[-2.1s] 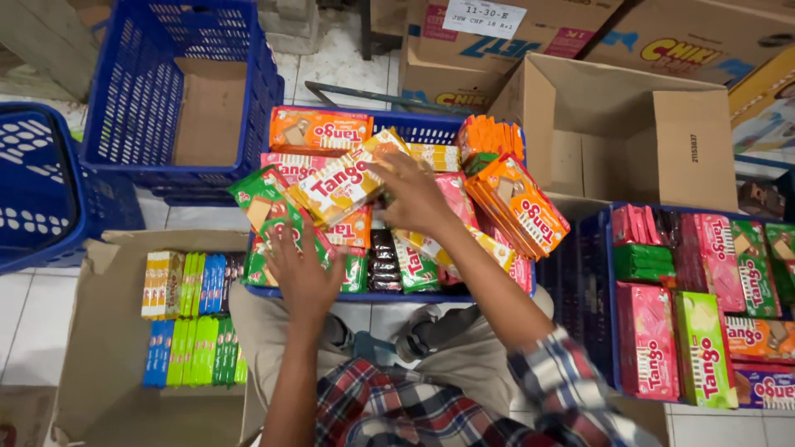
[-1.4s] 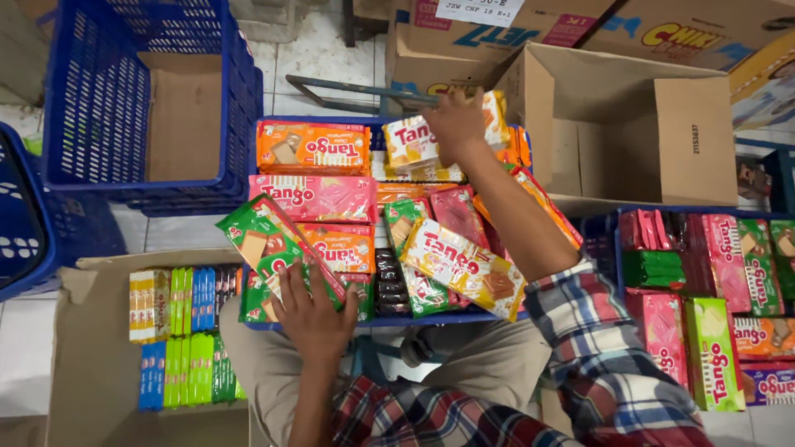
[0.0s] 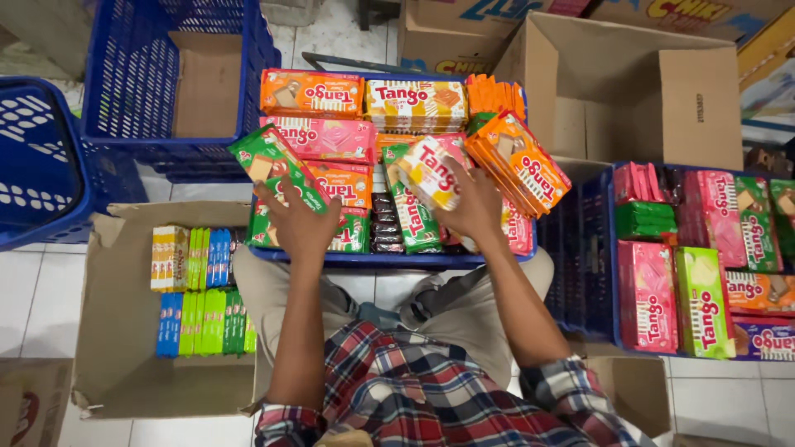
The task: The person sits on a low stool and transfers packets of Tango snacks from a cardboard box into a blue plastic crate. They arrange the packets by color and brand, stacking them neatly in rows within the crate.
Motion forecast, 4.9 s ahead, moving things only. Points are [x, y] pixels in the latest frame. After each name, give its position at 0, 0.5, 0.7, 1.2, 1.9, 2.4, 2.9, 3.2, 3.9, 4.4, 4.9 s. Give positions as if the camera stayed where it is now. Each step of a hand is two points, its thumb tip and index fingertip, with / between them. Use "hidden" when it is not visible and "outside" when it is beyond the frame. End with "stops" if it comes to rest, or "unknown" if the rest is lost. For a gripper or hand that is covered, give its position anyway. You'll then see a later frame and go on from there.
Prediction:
yellow-white Tango packet stack: [441, 181] [337, 165] [330, 125] stops
green Tango packet stack: [282, 178] [296, 187] [297, 190] [297, 190] [290, 200] [296, 197] stops
orange Tango packet stack: [518, 164] [518, 164] [518, 164] [502, 156] [312, 166] [324, 162] stops
pink Tango packet stack: [460, 182] [460, 182] [460, 182] [460, 182] [460, 182] [451, 184] [449, 180] [495, 167] [528, 195] stops
green Tango packet stack: [411, 201] [411, 201] [411, 201] [411, 201] [411, 201] [411, 201] [411, 201] [411, 201] [411, 201] [416, 176] [426, 141]
left hand: [341, 205]/[286, 180] [360, 235]/[333, 213] [398, 262]/[392, 249] [433, 257]/[431, 245] [340, 243]/[318, 229] [406, 273]/[407, 262] [402, 280]/[403, 271] stops
right hand: [432, 214]/[446, 160] [327, 174]/[345, 138] [403, 172]/[423, 139] [498, 188]/[510, 131] [334, 181]/[340, 136] [437, 214]/[458, 169] [432, 200]/[466, 158] [485, 200]/[516, 155] [488, 195]/[508, 161] [411, 214]/[419, 160] [432, 170]/[406, 124]

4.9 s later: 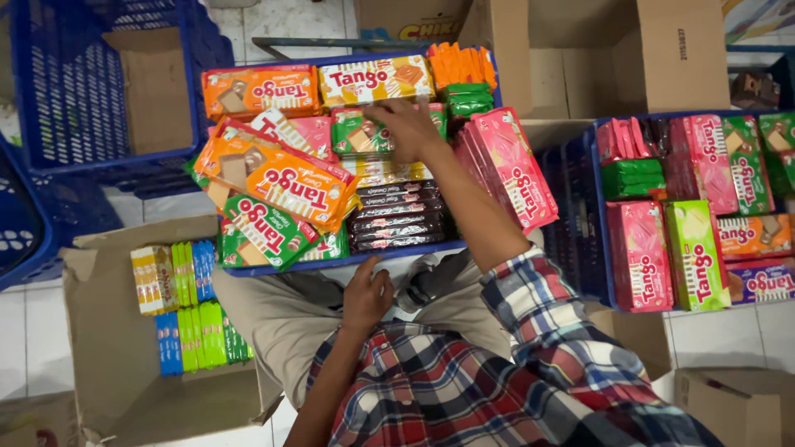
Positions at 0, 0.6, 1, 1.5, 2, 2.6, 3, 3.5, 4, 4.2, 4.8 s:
orange Tango packet stack: [276, 175] [276, 175] [276, 175] [276, 175] [276, 175] [276, 175] [276, 175] [291, 176] [443, 242] [441, 241] [409, 217]
pink Tango packet stack: [509, 169] [498, 167] [491, 164] [486, 161] [421, 171] [396, 168] [397, 171] [394, 176] stops
left hand: [385, 277]/[386, 273] [392, 276]/[390, 270] [424, 198]/[409, 166] [420, 200]/[405, 168] [387, 279]/[386, 251] [386, 281]/[387, 252] [363, 247]/[351, 227] [300, 211]/[319, 141] [463, 279]/[483, 206] [454, 280]/[456, 212] [304, 279]/[276, 261]
right hand: [399, 159]/[363, 113] [480, 177]/[506, 123] [484, 204]/[512, 152] [477, 202]/[504, 150] [443, 206]/[420, 154] [400, 192]/[386, 149] [403, 197]/[396, 148] [442, 239]/[451, 213] [471, 285]/[489, 190] [471, 275]/[468, 195] [422, 237]/[397, 198]

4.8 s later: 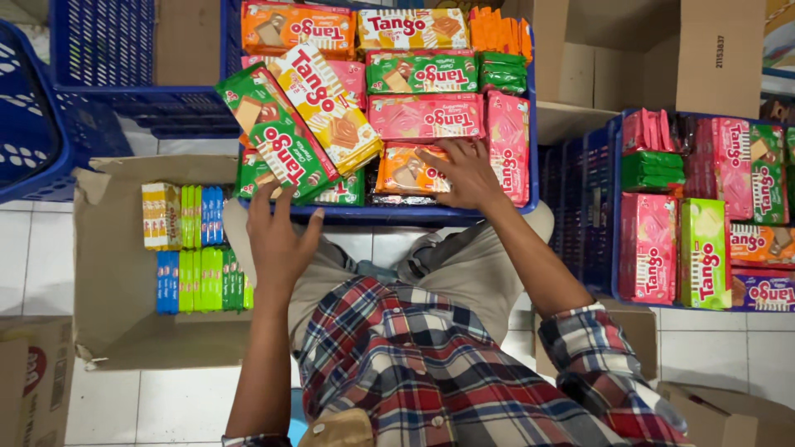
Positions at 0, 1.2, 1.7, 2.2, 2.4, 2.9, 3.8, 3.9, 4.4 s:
yellow-white Tango packet stack: [323, 109] [345, 105] [349, 102] [459, 114] [476, 121] [469, 110] [455, 48] stops
green Tango packet stack: [276, 134] [276, 134] [276, 134] [276, 134] [276, 134] [276, 134] [283, 110] [283, 116] [341, 58]
left hand: [319, 212]/[294, 188] [383, 132]/[337, 87] [382, 131]/[343, 78] [482, 140]/[448, 89] [493, 141]/[463, 101] [367, 188]/[350, 162] [327, 166]/[273, 125] [330, 168]/[276, 128] [375, 110]/[329, 68]
right hand: [436, 197]/[418, 153] [442, 203]/[453, 179] [453, 204]/[463, 186] [486, 203]/[495, 187] [500, 186]/[510, 168] [438, 139]/[475, 87] [427, 79]/[461, 30] [425, 75]/[460, 30] [455, 114]/[486, 80]

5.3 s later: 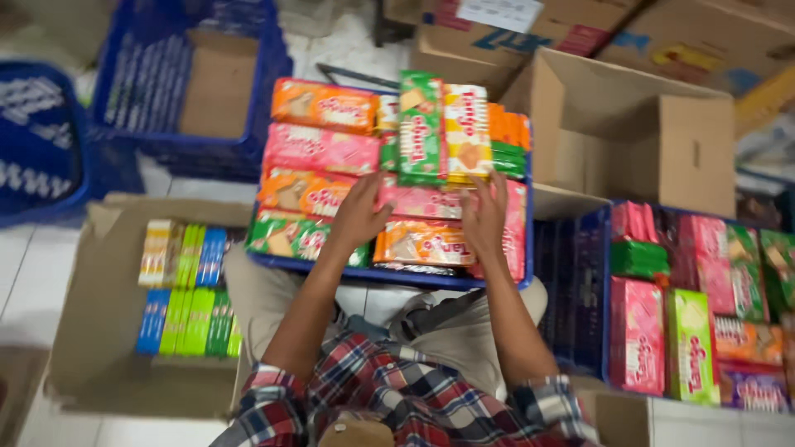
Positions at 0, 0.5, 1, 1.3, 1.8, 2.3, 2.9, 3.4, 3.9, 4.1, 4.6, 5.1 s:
yellow-white Tango packet stack: [160, 252] [160, 252] [160, 252] [160, 252] [172, 259] [153, 270] [344, 127] [377, 118] [372, 124] [364, 142] [364, 142] hidden
left hand: [389, 206]/[383, 176] [228, 356]/[221, 358] [224, 331]/[213, 328] [193, 289]/[163, 274] [187, 268]/[177, 270] [193, 303]/[168, 295] [292, 304]/[271, 285] [282, 293]/[264, 285] [288, 292]/[267, 286] [265, 296]/[254, 292] [247, 358]/[248, 357] [266, 359]/[272, 364]
right hand: [463, 198]/[468, 179] [297, 331]/[275, 325] [223, 316]/[223, 301] [216, 307]/[215, 296] [206, 312]/[208, 297] [164, 303]/[183, 256] [326, 144]/[345, 86] [343, 129]/[359, 97] [330, 151]/[346, 108] [253, 211]/[240, 179] [247, 329]/[241, 317] [230, 322]/[230, 316]

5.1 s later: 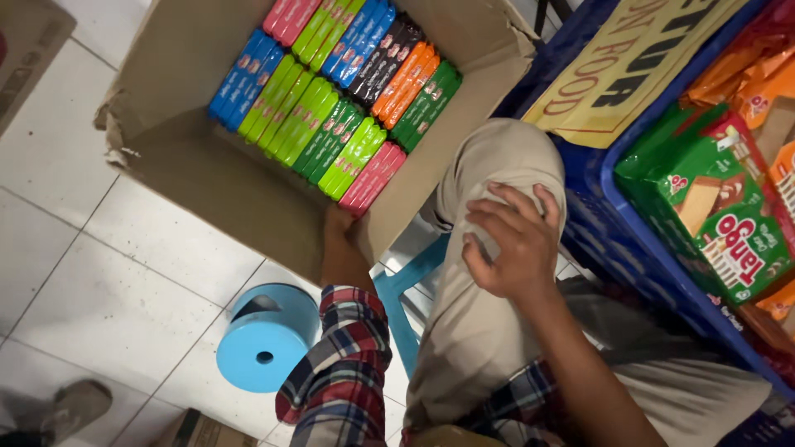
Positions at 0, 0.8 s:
left hand: [344, 200]/[348, 210] [380, 185]/[376, 186]
right hand: [465, 233]/[466, 222] [484, 251]/[486, 238]

